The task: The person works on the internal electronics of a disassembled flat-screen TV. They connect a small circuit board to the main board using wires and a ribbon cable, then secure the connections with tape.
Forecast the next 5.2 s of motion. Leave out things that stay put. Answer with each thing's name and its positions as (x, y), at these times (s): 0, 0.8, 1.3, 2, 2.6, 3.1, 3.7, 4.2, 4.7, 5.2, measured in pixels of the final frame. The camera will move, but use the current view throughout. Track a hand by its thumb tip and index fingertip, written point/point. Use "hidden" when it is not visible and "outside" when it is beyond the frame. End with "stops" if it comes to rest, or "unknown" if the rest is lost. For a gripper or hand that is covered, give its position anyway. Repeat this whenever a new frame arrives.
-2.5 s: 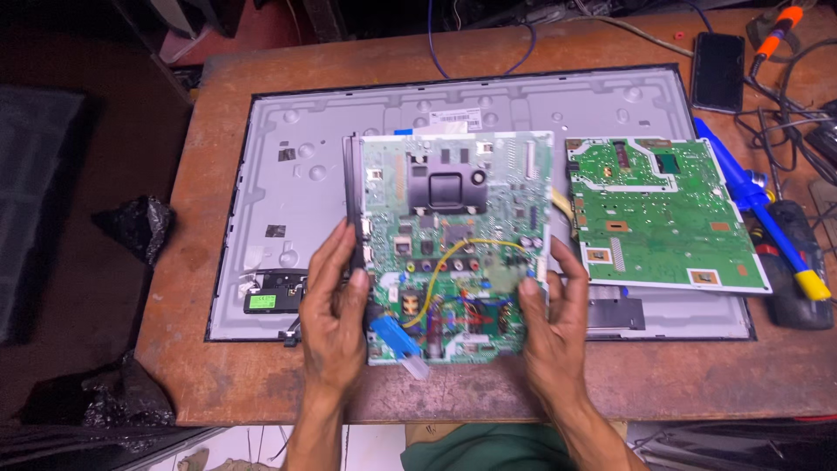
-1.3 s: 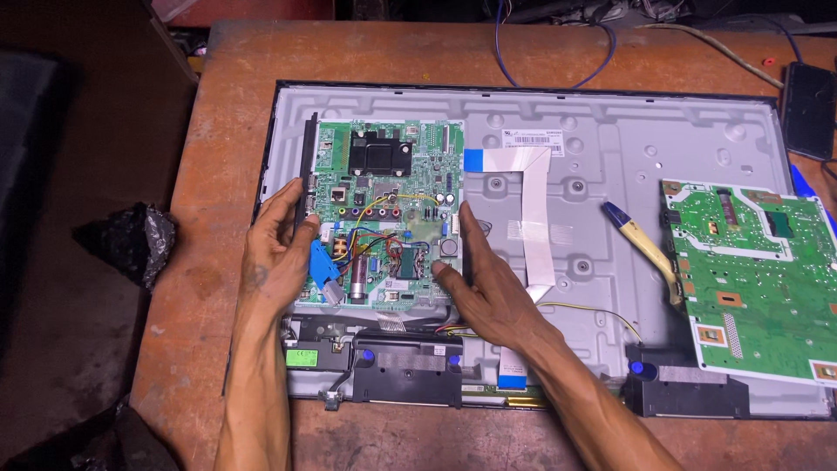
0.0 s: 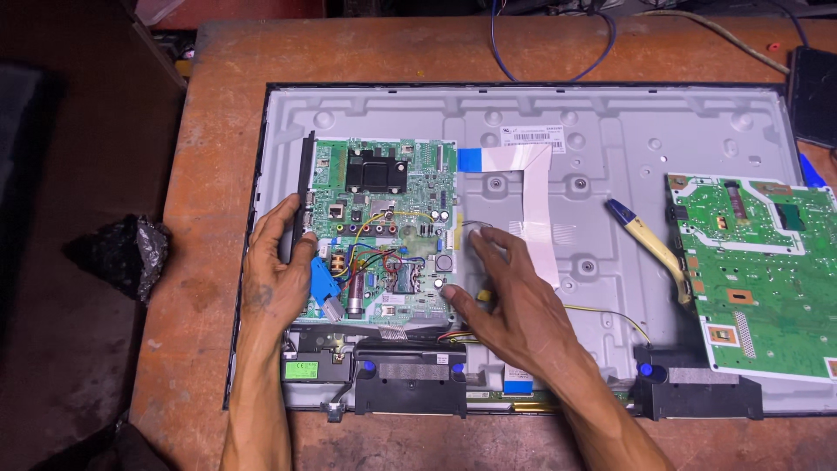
green main board with black heatsink: (379, 230) (392, 229) (391, 233) (392, 231) (394, 231) stops
left hand: (305, 235)/(299, 197) (323, 237)/(314, 201) (324, 241)/(313, 203) (320, 240)/(312, 202) (328, 243)/(316, 205) (329, 248)/(317, 205) (308, 266)/(320, 244) (309, 265)/(322, 245) (324, 210)/(324, 186) (341, 229)/(321, 187)
right hand: (449, 293)/(472, 236) (447, 300)/(465, 242) (452, 297)/(468, 243) (449, 297)/(463, 249) (450, 296)/(462, 253) (450, 297)/(458, 249) (453, 296)/(460, 249) (459, 293)/(466, 248) (461, 292)/(466, 248) (468, 270)/(476, 225)

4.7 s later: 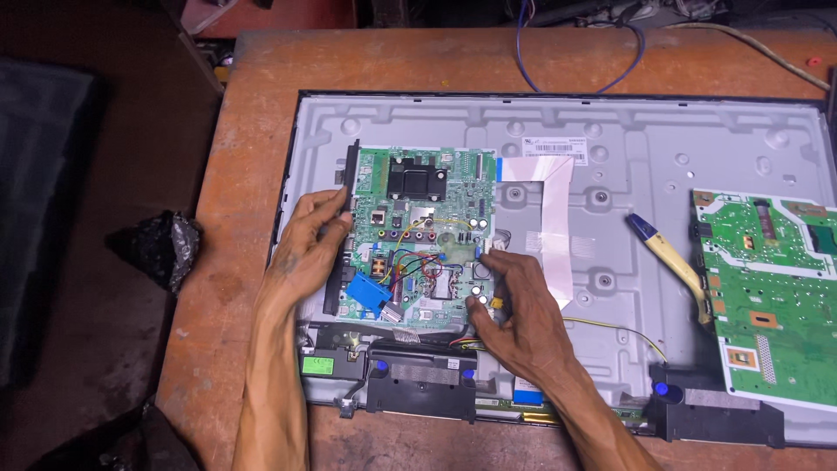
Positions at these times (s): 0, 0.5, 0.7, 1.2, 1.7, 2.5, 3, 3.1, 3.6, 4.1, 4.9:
wide white ribbon cable with blue ends: (555, 205) (555, 205) (555, 205) (553, 263) (558, 259) stops
left hand: (346, 213)/(346, 189) (360, 232)/(343, 190) (359, 230)/(344, 190) (394, 243)/(355, 192) (387, 240)/(350, 195) (434, 264)/(368, 194) (450, 288)/(392, 214) (453, 290)/(396, 213) (498, 285)/(435, 198) (541, 255)/(463, 157) (549, 263)/(474, 161)
right hand: (475, 300)/(482, 256) (483, 279)/(492, 234) (485, 239)/(489, 200) (499, 181)/(497, 149) (519, 167)/(521, 133) (496, 182)/(493, 155) (496, 180)/(489, 156) (495, 181)/(486, 158) (492, 178)/(486, 159) (498, 178)/(487, 161) (507, 176)/(491, 148)

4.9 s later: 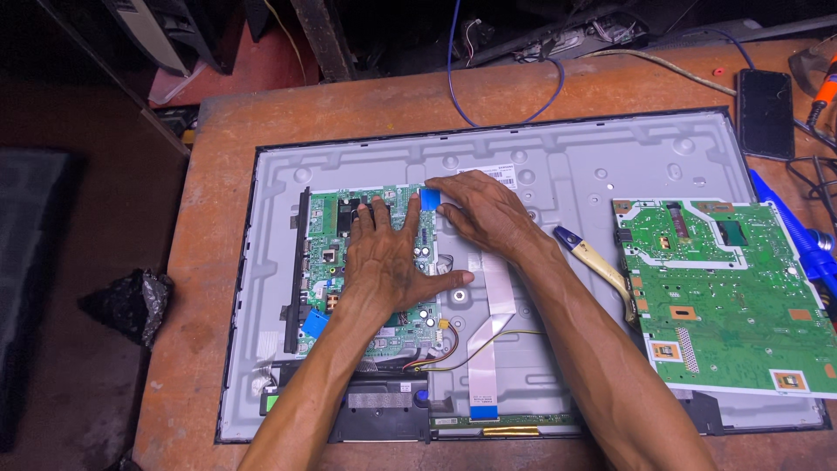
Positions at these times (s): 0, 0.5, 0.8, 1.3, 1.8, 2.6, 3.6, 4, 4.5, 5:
wide white ribbon cable with blue ends: (497, 275) (497, 275) (496, 275) (497, 277) (498, 281) (498, 287) (492, 242) stops
left hand: (480, 282)/(409, 196) (481, 295)/(418, 198) (482, 298)/(418, 199) (483, 299)/(416, 202) (479, 299)/(404, 200) (482, 303)/(404, 201) (401, 326)/(395, 272) (413, 342)/(414, 297) (419, 331)/(418, 291) (421, 331)/(419, 293)
right hand: (443, 206)/(426, 182) (438, 207)/(424, 192) (440, 207)/(427, 195) (441, 209)/(419, 194) (445, 208)/(413, 197) (440, 208)/(416, 201) (455, 334)/(450, 327) (455, 341)/(447, 334) (458, 343)/(452, 336) (449, 339)/(449, 341)

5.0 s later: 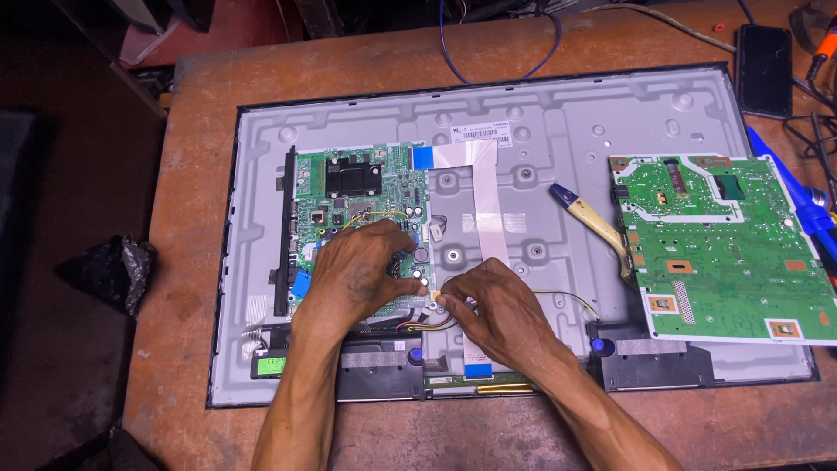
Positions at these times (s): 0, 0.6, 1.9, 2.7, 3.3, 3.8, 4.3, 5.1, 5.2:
small blue-backed circuit board with wires: (302, 283) (324, 296) (476, 254) (475, 276) (466, 278) stops
left hand: (415, 291)/(412, 253) (332, 285)/(325, 257) (365, 251)/(372, 210) (386, 275)/(395, 252) (401, 274)/(413, 239) (405, 275)/(420, 233) stops
right hand: (444, 299)/(444, 301) (424, 302)/(424, 280) (477, 260)/(468, 239) (473, 289)/(478, 258) (445, 248)/(438, 233) (441, 242)/(440, 232) (437, 243)/(434, 232) (436, 243)/(426, 230) (439, 242)/(427, 231)

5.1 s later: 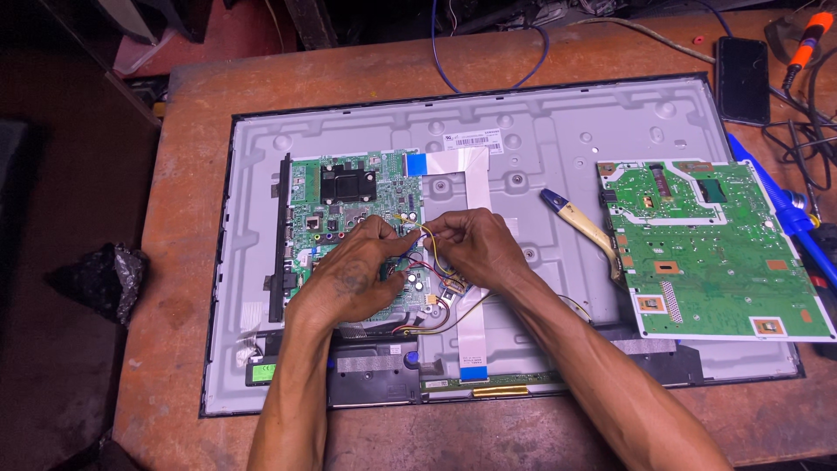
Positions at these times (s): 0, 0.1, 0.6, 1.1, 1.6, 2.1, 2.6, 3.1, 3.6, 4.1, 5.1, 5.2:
small gray ribbon cable: (387, 327) (387, 327) (387, 327) (387, 327) (408, 319) (411, 319) (402, 318) stops
left hand: (400, 278)/(415, 239) (400, 280)/(414, 240) (392, 291)/(404, 232) (375, 297)/(383, 282) (387, 338)/(403, 326) (397, 331)/(403, 328) (395, 336)/(404, 327) (403, 349)/(403, 327) (404, 359)/(405, 316) (404, 366)/(404, 327) (410, 363)/(412, 329) (409, 364)/(413, 328)
right hand: (430, 247)/(420, 236) (433, 246)/(421, 236) (439, 292)/(440, 276) (426, 333)/(408, 318) (428, 335)/(420, 319) (429, 338)/(421, 313) (432, 345)/(409, 319) (431, 346)/(412, 323) (433, 344)/(411, 322) (432, 348)/(410, 315) (433, 348)/(408, 322) (432, 347)/(408, 322)

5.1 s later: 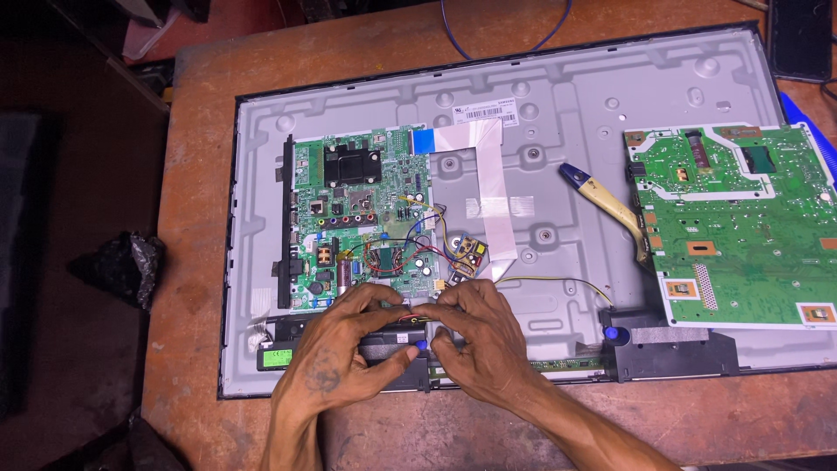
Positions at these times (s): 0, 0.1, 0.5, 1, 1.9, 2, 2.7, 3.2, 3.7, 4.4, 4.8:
small gray ribbon cable: (409, 304) (408, 303) (408, 306) (408, 306) (417, 305) (419, 304) (419, 304) (420, 304) (420, 304) (424, 306) (428, 306)
left hand: (415, 350)/(418, 315) (414, 351)/(418, 314) (413, 362)/(416, 316) (416, 361)/(413, 314) (401, 304)/(399, 297) (401, 301)/(402, 296) (400, 299)/(399, 289) (406, 305)/(396, 288) (402, 302)/(393, 293) (407, 309)/(399, 319) (410, 325)/(408, 328)
right hand: (441, 333)/(414, 308) (439, 332)/(414, 307) (437, 337)/(412, 304) (437, 336)/(414, 303) (442, 340)/(431, 301) (444, 339)/(438, 303) (443, 338)/(446, 301) (442, 334)/(442, 302) (443, 334)/(443, 302) (445, 310)/(435, 290) (454, 324)/(448, 298)

